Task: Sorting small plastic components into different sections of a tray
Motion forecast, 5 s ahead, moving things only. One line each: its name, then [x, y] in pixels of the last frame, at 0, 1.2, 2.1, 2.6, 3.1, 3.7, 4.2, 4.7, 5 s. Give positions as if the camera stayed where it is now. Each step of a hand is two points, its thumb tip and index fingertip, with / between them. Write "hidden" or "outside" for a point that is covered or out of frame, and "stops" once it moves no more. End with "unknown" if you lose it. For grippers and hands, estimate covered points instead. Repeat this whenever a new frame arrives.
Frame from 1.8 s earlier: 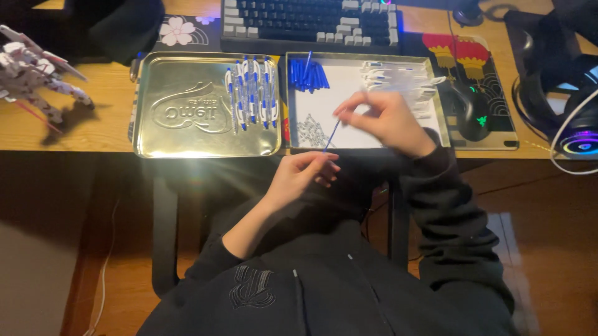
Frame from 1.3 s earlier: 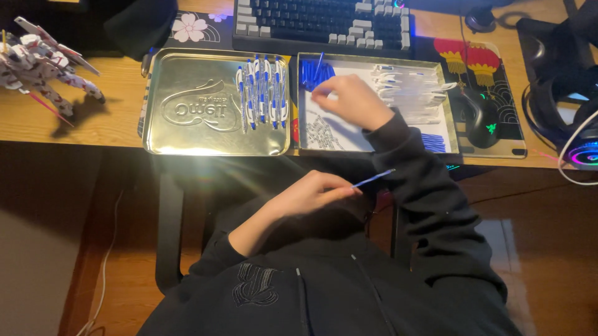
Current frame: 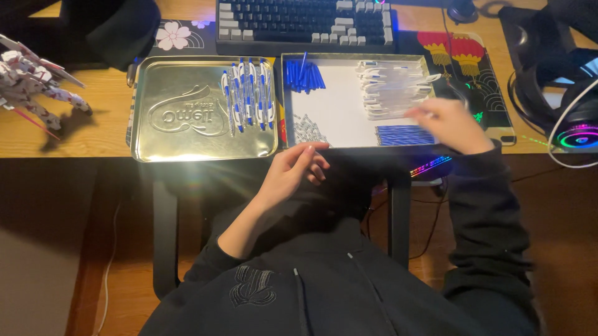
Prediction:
black computer mouse: [457, 99] [447, 94] [443, 93] [462, 98] [459, 104] stops
thin blue rod tool: [534, 141] [534, 141] [534, 141] [534, 141] [534, 141] [491, 149] [344, 168] stops
clear pen barrel with white clip: [227, 101] [227, 101] [209, 95] [221, 86] [255, 108] [295, 127] [303, 150] [302, 145] [307, 148]
left hand: [310, 148]/[327, 145] [238, 120]/[237, 106] [206, 122]/[194, 100] [236, 122]/[225, 98] [266, 127]/[276, 122] [287, 140]/[299, 127] [303, 148]/[299, 136] [307, 150]/[300, 141] [311, 151]/[305, 143]
right hand: [411, 119]/[413, 118] [450, 97]/[456, 79] [440, 97]/[448, 71] [461, 106]/[474, 85] [481, 96]/[485, 81] [507, 141]/[473, 127] [321, 149]/[314, 142] [317, 154]/[312, 146] [321, 154]/[314, 147]

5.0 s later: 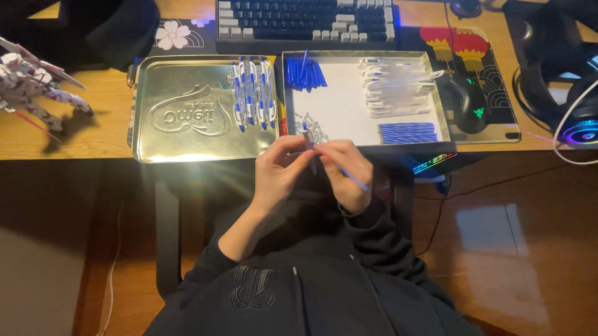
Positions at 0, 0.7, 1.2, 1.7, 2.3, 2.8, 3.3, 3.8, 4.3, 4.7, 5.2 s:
thin blue rod tool: [345, 172] [383, 147] [398, 169] [368, 71] [341, 50] [335, 146] [359, 113] [582, 54] [428, 55] [428, 40] [410, 84]
clear pen barrel with white clip: [309, 149] [323, 156] [337, 171] [348, 176] [340, 170] [295, 135] [327, 110] [522, 23] [407, 54] [389, 59] [389, 59]
blue pen plunger: hidden hidden [354, 163] [353, 87] [321, 75] hidden hidden hidden hidden hidden hidden
blue ink refill: hidden hidden hidden hidden hidden hidden [317, 138] [334, 124] [333, 120] [334, 122] [347, 135]
left hand: [313, 152]/[307, 144] [330, 168]/[320, 156] [336, 177]/[329, 170] [346, 186]/[348, 175] [336, 180]/[346, 169] [281, 133]/[270, 113] [312, 145]/[316, 149] [316, 150]/[321, 153] [318, 148]/[321, 154] [317, 147]/[320, 156] [326, 159]/[330, 160]
right hand: [323, 155]/[316, 148] [364, 142]/[350, 130] [362, 160]/[358, 156] [352, 71]/[351, 61] [338, 57]/[339, 73] [325, 152]/[315, 134] [318, 118]/[316, 110] [529, 42]/[530, 3] [415, 61]/[416, 54] [412, 38]/[415, 31] [365, 104]/[362, 100]

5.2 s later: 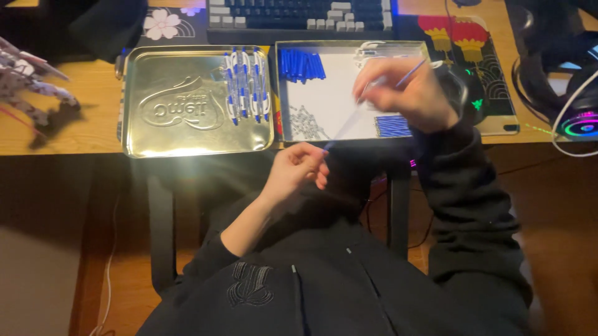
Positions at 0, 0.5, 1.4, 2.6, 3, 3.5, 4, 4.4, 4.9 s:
black computer mouse: [464, 98] [464, 98] [464, 98] [446, 81] stops
thin blue rod tool: [406, 76] [331, 85] [416, 118] [535, 132] stops
blue ink refill: [342, 129] [343, 151] [402, 121] hidden hidden hidden hidden hidden hidden
clear pen barrel with white clip: hidden hidden [226, 90] [226, 90] [226, 90] [226, 90] [215, 94] [182, 109] [203, 122]
left hand: [321, 153]/[325, 154] [327, 163]/[330, 164] [320, 154]/[331, 152] [262, 126]/[274, 124] [216, 115]/[213, 113] [231, 118]/[228, 103] [209, 122]/[206, 98] [177, 107]/[161, 83] [164, 105]/[154, 83]
right hand: [360, 97]/[357, 92] [317, 93]/[318, 99] [405, 125]/[404, 119] [445, 85]/[452, 68] [433, 86]/[439, 68] [446, 86]/[453, 69] [439, 87]/[442, 70] [440, 87]/[444, 70] [441, 84]/[446, 67]

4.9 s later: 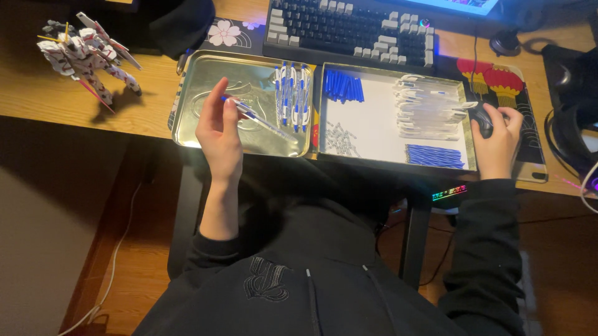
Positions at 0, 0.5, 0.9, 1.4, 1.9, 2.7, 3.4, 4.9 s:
black computer mouse: [482, 120] [486, 120] [490, 122] [489, 123] [488, 124] [487, 122] [483, 121] [496, 125]
clear pen barrel with white clip: [259, 121] [253, 132] [286, 126] [291, 133] [279, 129] [272, 125] [274, 128] [282, 122]
left hand: [230, 101]/[225, 81] [250, 105]/[254, 100] [292, 122]/[300, 113] [291, 122]/[295, 110] [284, 117]/[284, 114] [276, 115]/[280, 111] [278, 117]/[275, 115] [283, 117]/[280, 114]
right hand: [477, 123]/[483, 107] [485, 127]/[498, 107] [486, 128]/[505, 110] [484, 131]/[504, 113] [487, 131]/[500, 114] [488, 130]/[498, 114] [480, 127]/[490, 111] [493, 131]/[501, 118]

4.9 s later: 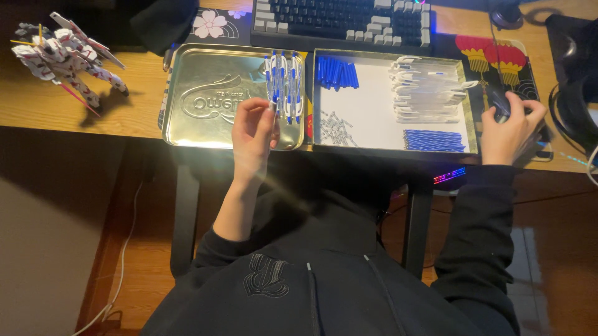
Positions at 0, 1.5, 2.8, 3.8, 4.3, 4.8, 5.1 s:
black computer mouse: [498, 105] [504, 119] stops
thin blue rod tool: [572, 159] [371, 170] [386, 164] [341, 64] [359, 57] [335, 136] [377, 113]
clear pen barrel with white clip: [272, 117] [336, 146] [351, 167] [367, 180] [363, 169] [327, 144] [333, 118]
blue pen plunger: hidden hidden [363, 159] [334, 66] [333, 58] stops
left hand: [273, 111]/[269, 107] [339, 147]/[329, 138] [359, 179]/[349, 167] [366, 191]/[369, 184] [358, 179]/[369, 160] [307, 132]/[301, 116] [302, 124]/[300, 114]
right hand: [496, 112]/[504, 97] [353, 156]/[347, 153] [359, 162]/[358, 151] [338, 65]/[335, 71] [356, 60]/[349, 65] [338, 140]/[326, 135] [363, 121]/[357, 104]

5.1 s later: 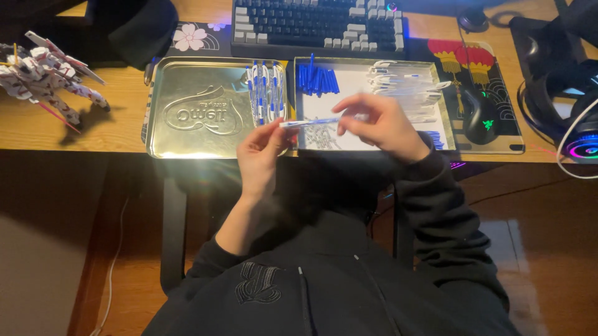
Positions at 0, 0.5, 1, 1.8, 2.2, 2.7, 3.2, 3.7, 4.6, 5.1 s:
thin blue rod tool: [355, 116] [365, 80] [378, 70] [393, 59] [389, 77] [320, 90] [309, 97] [333, 109] [425, 121] [426, 133]
clear pen barrel with white clip: [313, 122] [356, 68] [427, 30] [391, 66] stops
blue ink refill: hidden [328, 124] [323, 116] [335, 121] [344, 126] [370, 156] [367, 150] [322, 126] [410, 133] [406, 134]
left hand: [283, 129]/[281, 120] [318, 149]/[323, 151] [313, 144]/[318, 149] [321, 148]/[323, 154] [330, 160]/[331, 165] [344, 175]/[342, 180] [341, 171]/[342, 172] [318, 147]/[321, 151] [330, 158]/[343, 158] [334, 158]/[343, 166]
right hand: [342, 123]/[335, 107] [351, 83]/[340, 78] [416, 35]/[420, 35] [380, 73]/[370, 70] [359, 96]/[354, 97] [312, 99]/[311, 99] [305, 106]/[301, 110] [321, 117]/[306, 110] [417, 135]/[420, 134] [414, 149]/[416, 146]

